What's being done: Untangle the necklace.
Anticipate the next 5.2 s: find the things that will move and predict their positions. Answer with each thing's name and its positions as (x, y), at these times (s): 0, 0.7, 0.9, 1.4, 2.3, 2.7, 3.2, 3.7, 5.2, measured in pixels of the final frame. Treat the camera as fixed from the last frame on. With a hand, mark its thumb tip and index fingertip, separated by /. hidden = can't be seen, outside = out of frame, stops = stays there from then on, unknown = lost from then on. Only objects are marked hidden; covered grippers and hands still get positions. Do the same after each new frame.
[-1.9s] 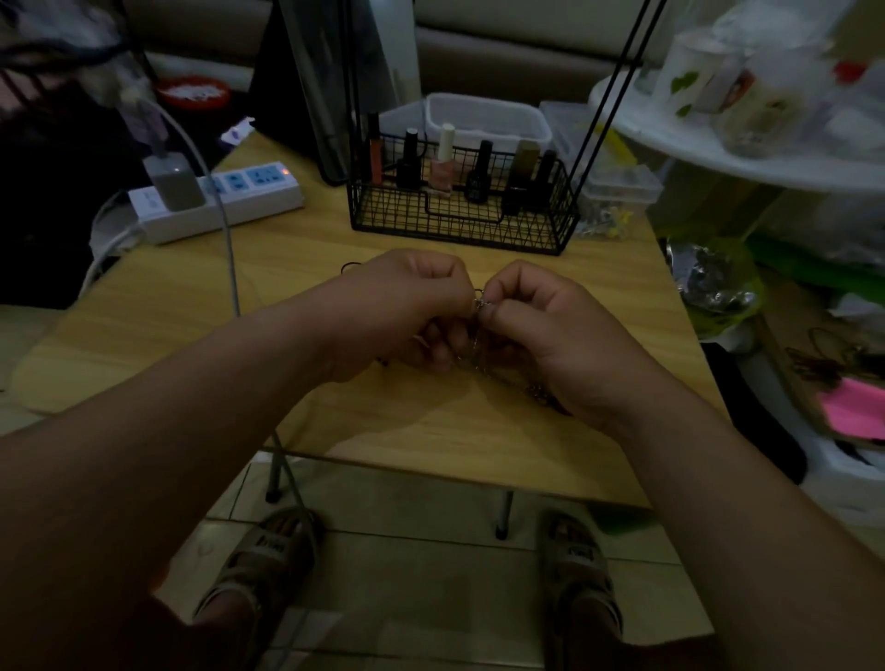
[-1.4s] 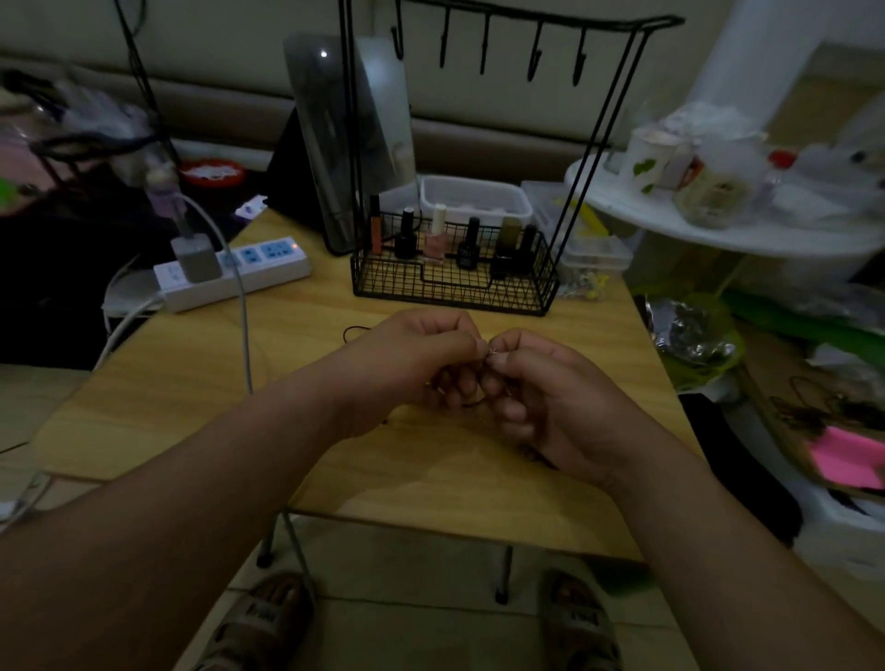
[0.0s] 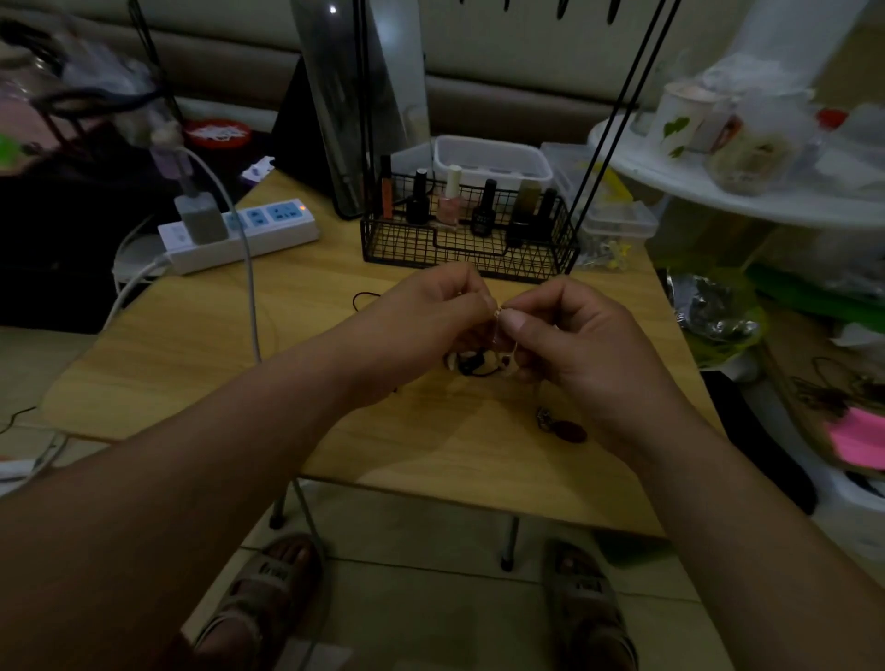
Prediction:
silver chain necklace with dark red pendant: (499, 318) (500, 338) (492, 340) (501, 343) (494, 334) (477, 356) (501, 335) (503, 338) (516, 322)
left hand: (492, 302)/(492, 318) (480, 305)/(482, 314) (489, 309)/(489, 323) (485, 322)/(482, 326) (477, 318)/(469, 322) (478, 322)/(469, 324) (480, 324)/(469, 325) (467, 310)/(456, 314) (478, 307)/(490, 328)
right hand: (508, 319)/(507, 319) (517, 312)/(503, 318) (501, 334)/(500, 332) (512, 333)/(510, 325) (509, 328)/(496, 312) (491, 340)/(479, 334) (527, 307)/(507, 326) (519, 301)/(520, 318) (620, 254)/(617, 268)

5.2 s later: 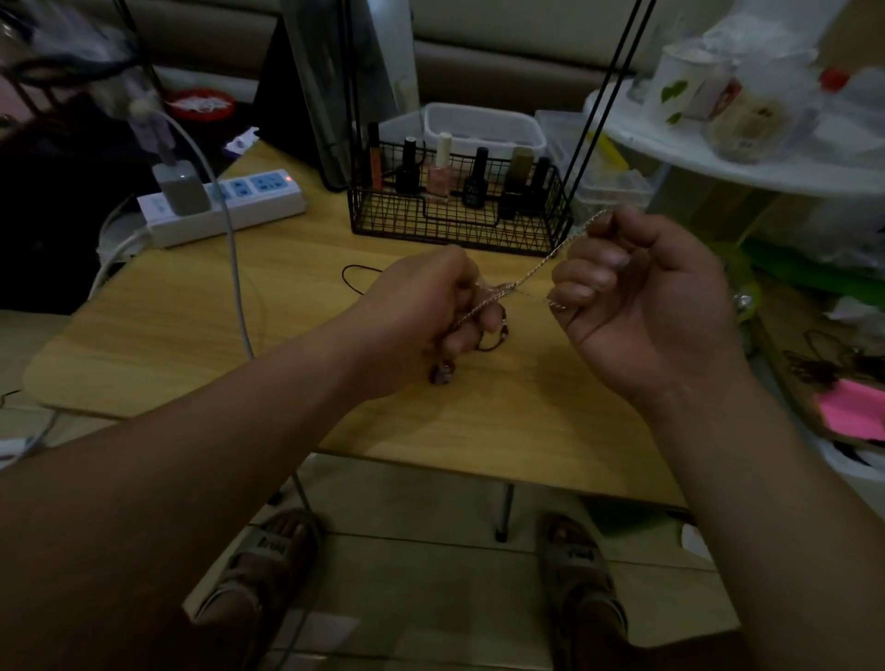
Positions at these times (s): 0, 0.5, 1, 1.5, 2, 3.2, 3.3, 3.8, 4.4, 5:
silver chain necklace with dark red pendant: (506, 289) (521, 313) (512, 321) (525, 312) (508, 304) (511, 276) (505, 279) (488, 273) (516, 291) (509, 304)
left hand: (467, 274)/(480, 296) (493, 311)/(494, 326) (486, 317)/(494, 329) (514, 312)/(523, 321) (503, 296)/(514, 301) (497, 268)/(498, 283) (490, 266)/(494, 277) (469, 267)/(462, 281) (496, 294)/(499, 319) (497, 297)/(499, 312)
right hand: (611, 216)/(608, 230) (618, 228)/(626, 224) (591, 240)/(586, 223) (563, 244)/(546, 208) (551, 251)/(537, 216) (527, 269)/(518, 274) (529, 269)/(518, 278) (556, 250)/(533, 269) (622, 210)/(629, 254) (535, 287)/(535, 281)

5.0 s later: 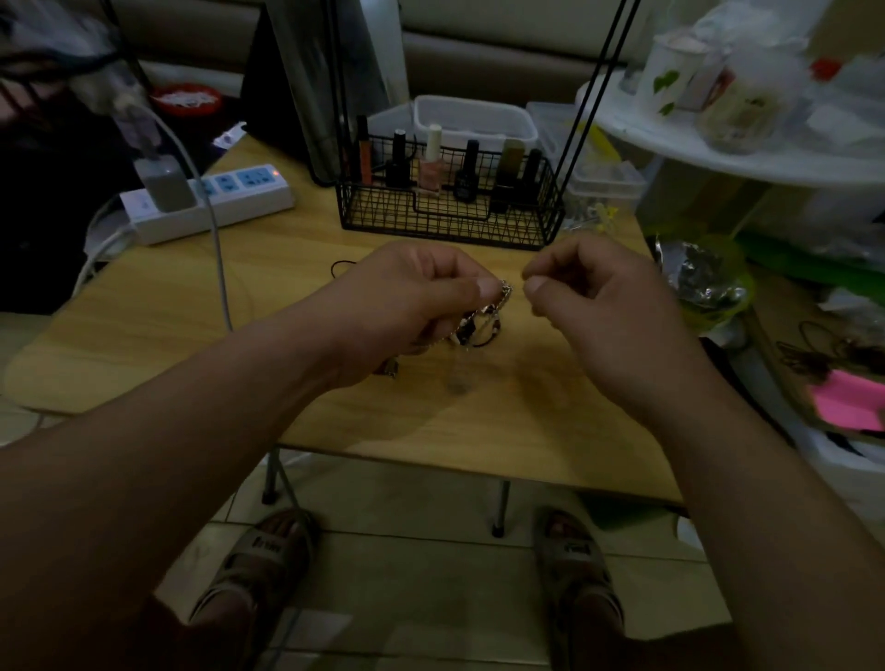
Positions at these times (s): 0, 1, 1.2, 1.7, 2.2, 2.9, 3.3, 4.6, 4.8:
silver chain necklace with dark red pendant: (499, 297) (484, 275) (488, 286) (471, 315) (489, 312) (483, 320) (483, 319) (477, 335) (483, 334)
left hand: (487, 290)/(489, 305) (469, 277)/(471, 279) (470, 283)/(473, 288) (474, 290)/(482, 302) (482, 299)/(485, 311) (483, 322)/(475, 317) (484, 312)/(477, 322) (475, 326)/(465, 332) (476, 323)/(471, 331)
right hand: (525, 280)/(526, 274) (498, 281)/(486, 290) (501, 284)/(487, 308) (520, 270)/(526, 267) (503, 302)/(502, 308) (495, 308)/(482, 317) (492, 320)/(485, 324) (484, 322)/(473, 325) (488, 320)/(481, 322)

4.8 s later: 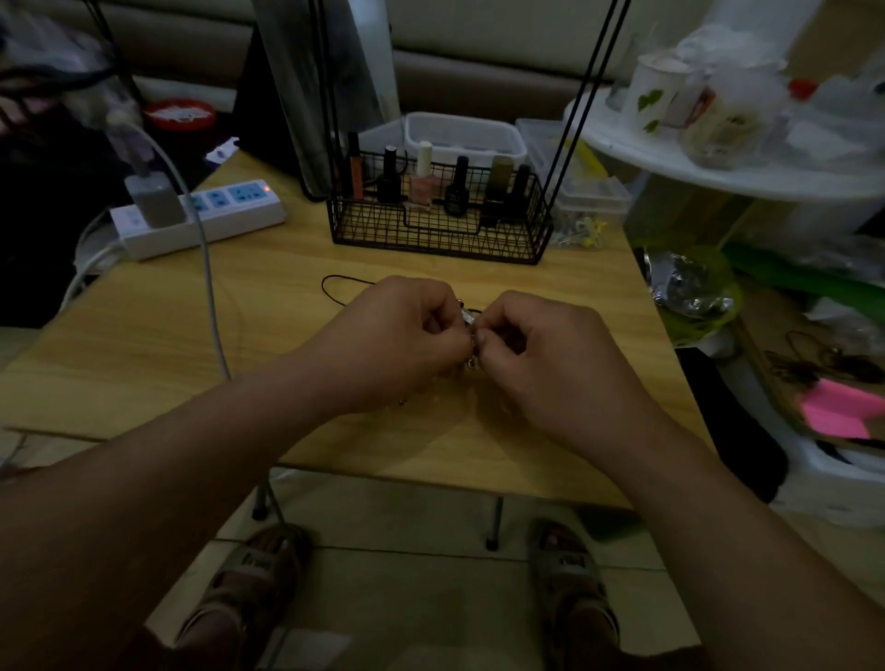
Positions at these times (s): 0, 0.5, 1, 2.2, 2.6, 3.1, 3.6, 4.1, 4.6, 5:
silver chain necklace with dark red pendant: (473, 349) (465, 330) (468, 322) (454, 323) (471, 327) (474, 342) (460, 330) (464, 328) (467, 336) (467, 335)
left hand: (465, 338)/(461, 346) (451, 309)/(451, 319) (455, 306)/(453, 317) (445, 297)/(458, 317) (460, 316)/(466, 331) (465, 318)/(474, 328) (460, 315)/(466, 327) (455, 317)/(459, 328) stops
right hand: (477, 335)/(471, 337) (498, 308)/(484, 312) (489, 310)/(483, 311) (466, 324)/(464, 332) (504, 306)/(494, 294) (504, 303)/(501, 309) (476, 325)/(469, 338) (480, 332)/(464, 327) (476, 338)/(471, 333) (476, 336)/(475, 327)

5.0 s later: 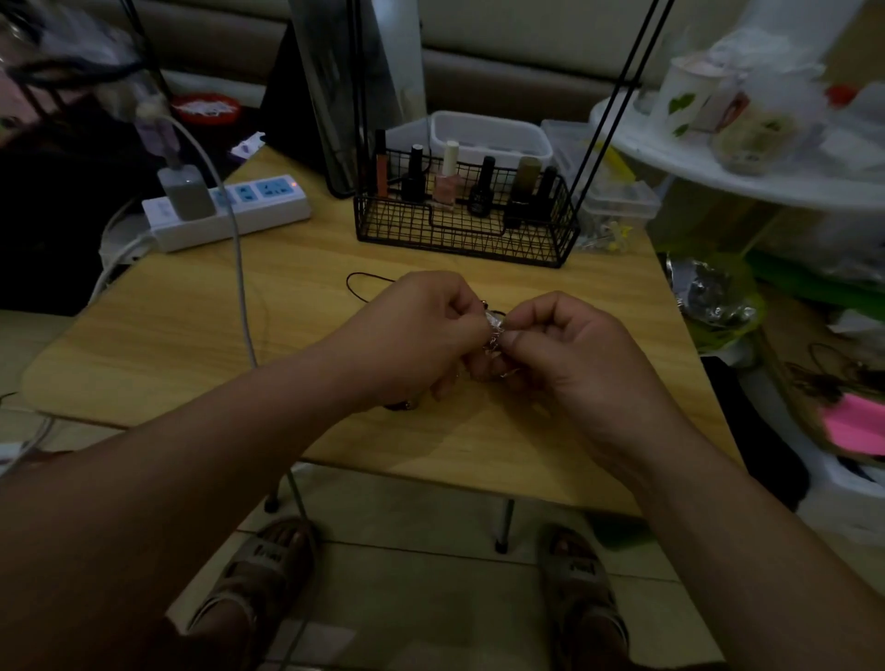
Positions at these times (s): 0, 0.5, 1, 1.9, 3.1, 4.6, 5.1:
silver chain necklace with dark red pendant: (494, 338) (495, 341) (489, 325) (491, 335) (502, 327) (511, 316) (497, 282)
left hand: (484, 321)/(482, 330) (489, 324)/(487, 336) (480, 309)/(494, 333) (480, 316)/(482, 334) (474, 313)/(475, 327) (494, 292)/(487, 319) (458, 281)/(455, 304)
right hand: (503, 339)/(503, 329) (502, 330)/(513, 320) (503, 323)/(500, 315) (511, 322)/(511, 331) (589, 286)/(572, 288) (522, 312)/(500, 327) (589, 264)/(602, 299)

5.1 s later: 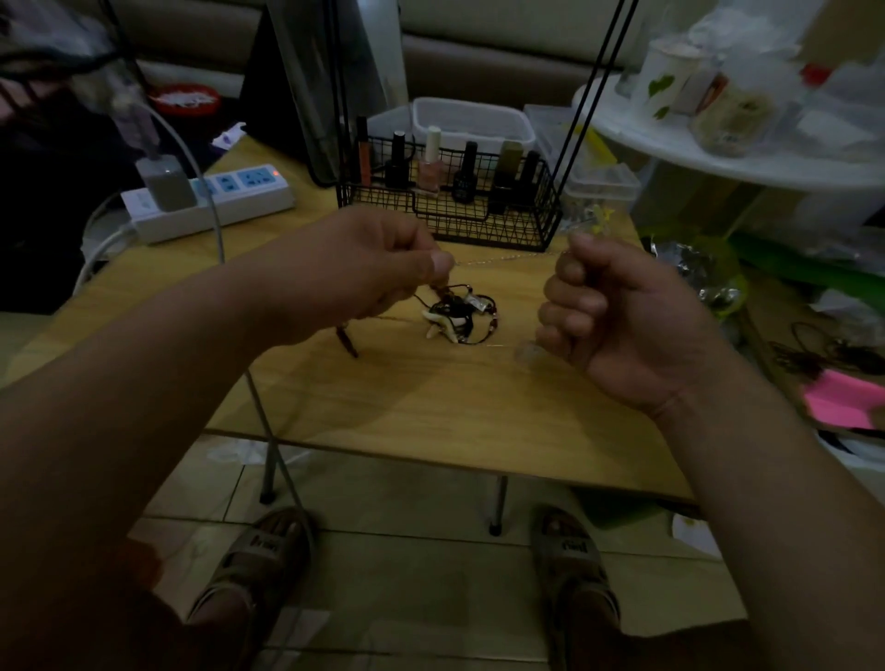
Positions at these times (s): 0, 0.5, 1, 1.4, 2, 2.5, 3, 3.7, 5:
silver chain necklace with dark red pendant: (477, 263) (458, 296) (450, 315) (475, 322) (497, 316) (512, 332) (490, 320) (492, 331) (488, 338)
left hand: (440, 263)/(437, 286) (442, 273)/(424, 305) (475, 231)/(514, 293) (451, 281)/(479, 284) (502, 342)/(496, 330) (466, 314)/(482, 336) (481, 303)/(479, 349) (461, 348)/(474, 356) (475, 328)/(471, 362)
right hand: (567, 243)/(579, 276) (558, 290)/(557, 325) (496, 248)/(449, 277) (488, 310)/(488, 346) (520, 282)/(497, 320) (526, 311)/(525, 341) (502, 317)/(469, 327) (503, 303)/(508, 336) (500, 327)/(493, 343)

